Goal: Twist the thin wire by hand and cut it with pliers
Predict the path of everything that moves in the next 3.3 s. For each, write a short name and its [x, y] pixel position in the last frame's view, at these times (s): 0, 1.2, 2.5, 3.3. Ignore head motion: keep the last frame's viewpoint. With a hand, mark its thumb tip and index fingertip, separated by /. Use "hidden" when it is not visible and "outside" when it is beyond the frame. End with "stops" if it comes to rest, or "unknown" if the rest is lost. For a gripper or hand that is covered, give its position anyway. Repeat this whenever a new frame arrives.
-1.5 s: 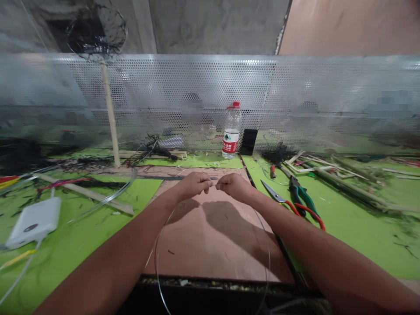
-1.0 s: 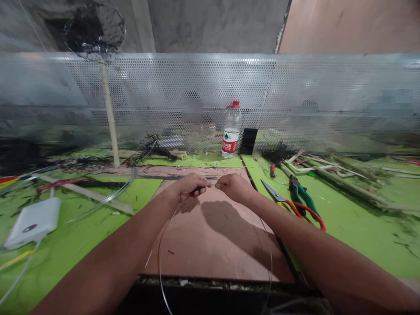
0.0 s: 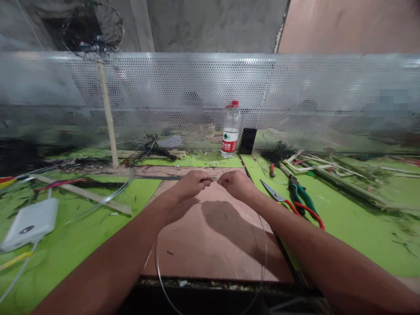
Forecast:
thin silver wire loop: [212, 253] [213, 257] [211, 252] [216, 263]

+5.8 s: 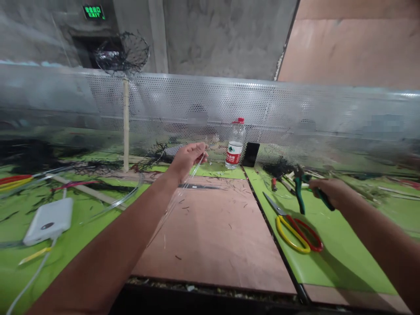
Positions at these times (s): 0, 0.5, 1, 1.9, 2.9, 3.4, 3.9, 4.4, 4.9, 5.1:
thin silver wire loop: [178, 194] [200, 151] [206, 173] [214, 167] [224, 169] [231, 169] [235, 175] [236, 177] stops
green-handled pliers: hidden [268, 162] [246, 183] [244, 158] [232, 169] [233, 168] stops
left hand: [206, 146]/[209, 149] [211, 144]/[219, 133] [217, 159]/[224, 146] [222, 160]/[225, 138] [218, 148]/[217, 149] [218, 146]/[220, 145] [223, 150]/[225, 151] [225, 152]/[225, 154] stops

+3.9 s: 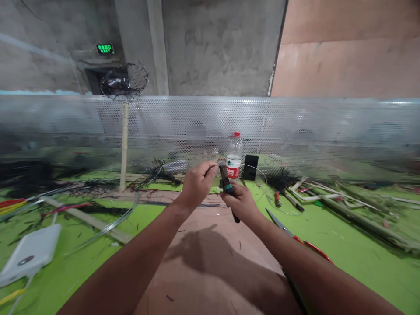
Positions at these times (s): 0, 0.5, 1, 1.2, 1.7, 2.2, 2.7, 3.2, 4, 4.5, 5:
thin silver wire loop: [231, 194] [232, 197] [233, 197] [234, 197] [242, 197] [246, 209] [248, 210] [247, 208] [242, 192] [227, 183] [216, 156]
left hand: [217, 168]/[219, 169] [219, 170]/[220, 171] [220, 171]/[221, 174] [220, 170]/[221, 174] [217, 164]/[219, 169] [220, 168]/[222, 172] [221, 169]/[221, 177] [222, 169]/[220, 176] [219, 167]/[223, 171] [214, 167]/[216, 173] [208, 160]/[211, 170]
right hand: [223, 194]/[222, 198] [223, 193]/[221, 196] [220, 192]/[225, 197] [221, 192]/[226, 198] [219, 193]/[225, 198] [223, 189]/[228, 196] [221, 190]/[227, 196] [222, 191]/[232, 199] [223, 189]/[229, 194] [221, 193]/[228, 200] [218, 196]/[229, 205]

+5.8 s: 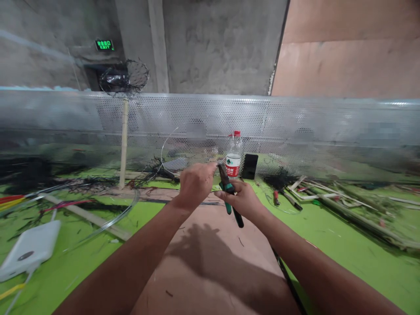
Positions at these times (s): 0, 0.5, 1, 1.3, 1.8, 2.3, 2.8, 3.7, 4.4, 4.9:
thin silver wire loop: [199, 152] [200, 153] [192, 142] [194, 149] [200, 156] [200, 155] [199, 157] [201, 150] [201, 153] [197, 149]
right hand: [217, 193]/[228, 198] [218, 192]/[228, 198] [218, 193]/[230, 200] [218, 191]/[225, 195] [220, 190]/[229, 196] [218, 190]/[231, 197] [219, 191]/[228, 188] [224, 199]/[227, 197] [228, 194]/[222, 180] [227, 196]/[221, 184]

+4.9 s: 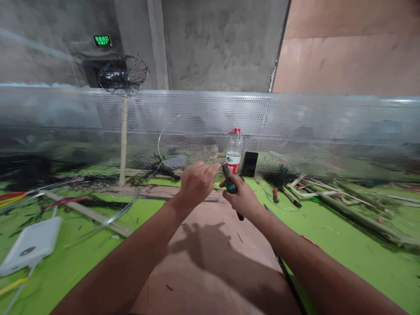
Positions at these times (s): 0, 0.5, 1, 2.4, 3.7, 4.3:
thin silver wire loop: [197, 145] [197, 144] [196, 144] [196, 143] [187, 141] [216, 153]
green-handled pliers: [231, 186] [233, 186] [232, 189] [230, 191] hidden [308, 233]
left hand: [212, 171]/[218, 166] [211, 172]/[218, 165] [212, 173]/[218, 166] [215, 177]/[216, 175] [184, 138]/[187, 142] [184, 170]/[184, 171]
right hand: [227, 193]/[221, 181] [228, 192]/[224, 177] [227, 194]/[223, 184] [222, 195]/[225, 195] unknown

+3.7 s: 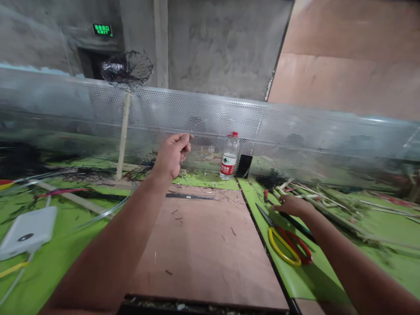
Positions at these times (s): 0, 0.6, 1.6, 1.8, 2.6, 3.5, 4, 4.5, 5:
thin silver wire loop: [194, 140] [216, 153] [227, 161] [231, 158] [233, 155] [224, 166] [211, 181] stops
left hand: [191, 137]/[193, 141] [186, 167]/[186, 168] [199, 176]/[198, 179] [205, 180]/[203, 181] [201, 177]/[203, 180] [205, 180]/[204, 178] [209, 182]/[207, 181] [218, 186]/[216, 186] [207, 177]/[210, 183]

